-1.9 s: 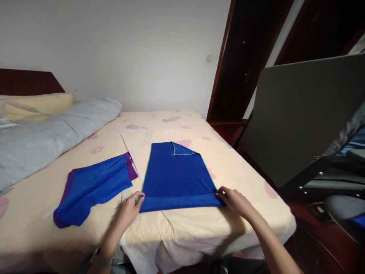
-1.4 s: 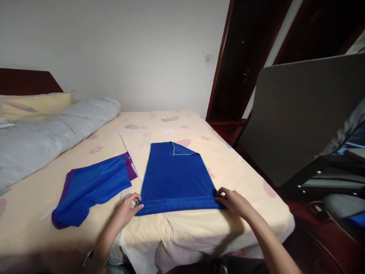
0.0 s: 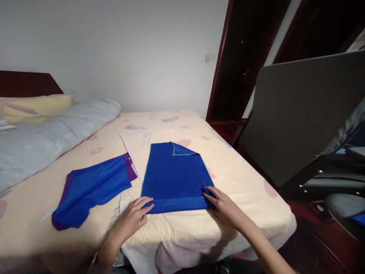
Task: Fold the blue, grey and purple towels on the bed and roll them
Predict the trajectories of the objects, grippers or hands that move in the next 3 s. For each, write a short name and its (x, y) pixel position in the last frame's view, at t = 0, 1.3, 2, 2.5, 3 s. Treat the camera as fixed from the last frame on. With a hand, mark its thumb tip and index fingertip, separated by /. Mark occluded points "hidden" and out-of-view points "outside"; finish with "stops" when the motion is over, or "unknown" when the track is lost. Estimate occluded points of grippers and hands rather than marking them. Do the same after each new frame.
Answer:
left hand: (142, 214)/(156, 206) (145, 191)/(141, 190) (146, 186)/(141, 188) (144, 199)/(136, 198) (140, 203)/(138, 207)
right hand: (216, 206)/(202, 193) (212, 185)/(213, 189) (215, 180)/(214, 187) (221, 190)/(218, 186) (223, 193)/(222, 194)

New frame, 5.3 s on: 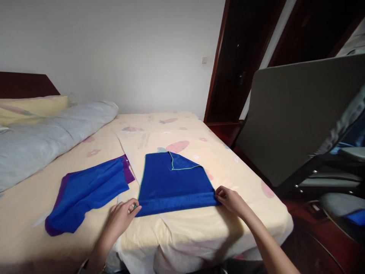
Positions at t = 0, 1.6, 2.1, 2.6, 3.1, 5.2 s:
blue towel with green trim: (175, 185) (173, 176) (172, 181) (175, 196) (174, 197) (174, 183)
left hand: (139, 206)/(138, 208) (142, 185)/(139, 191) (136, 192)/(133, 193) (136, 216)/(133, 219) (134, 200)/(129, 207) (136, 200)/(137, 203)
right hand: (218, 195)/(216, 195) (211, 180)/(209, 182) (214, 185)/(214, 184) (223, 206)/(219, 208) (180, 194)/(174, 187) (214, 186)/(212, 189)

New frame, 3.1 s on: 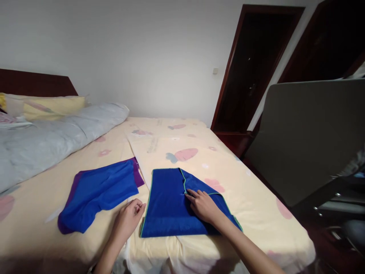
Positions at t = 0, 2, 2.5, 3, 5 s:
blue towel with green trim: (184, 205) (185, 191) (185, 191) (185, 198) (186, 203)
left hand: (145, 204)/(140, 211) (147, 205)/(146, 208) (152, 201)/(144, 209) unknown
right hand: (191, 203)/(184, 195) (227, 198)/(224, 202) (224, 198)/(224, 198) (227, 208)/(229, 206) (227, 212)/(226, 210)

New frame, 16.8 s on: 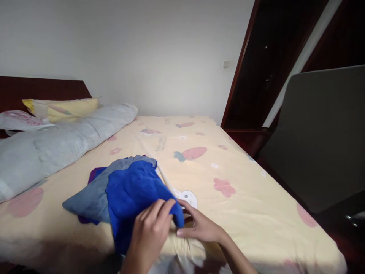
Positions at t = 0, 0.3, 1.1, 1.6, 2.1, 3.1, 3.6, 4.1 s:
plain blue towel: (143, 200) (160, 209) (227, 207) (221, 219) (213, 218) outside (237, 237) (232, 179)
second plain blue towel: (128, 190) (131, 202) (123, 178) (120, 181) stops
left hand: (166, 211)/(173, 202) (177, 231)/(183, 221) (100, 164)/(90, 162) (180, 203)/(178, 199) (179, 207)/(177, 207) outside unknown
right hand: (179, 227)/(175, 208) (196, 209)/(188, 206) (259, 187)/(255, 178) (262, 224)/(246, 225) (213, 192)/(209, 193) outside unknown

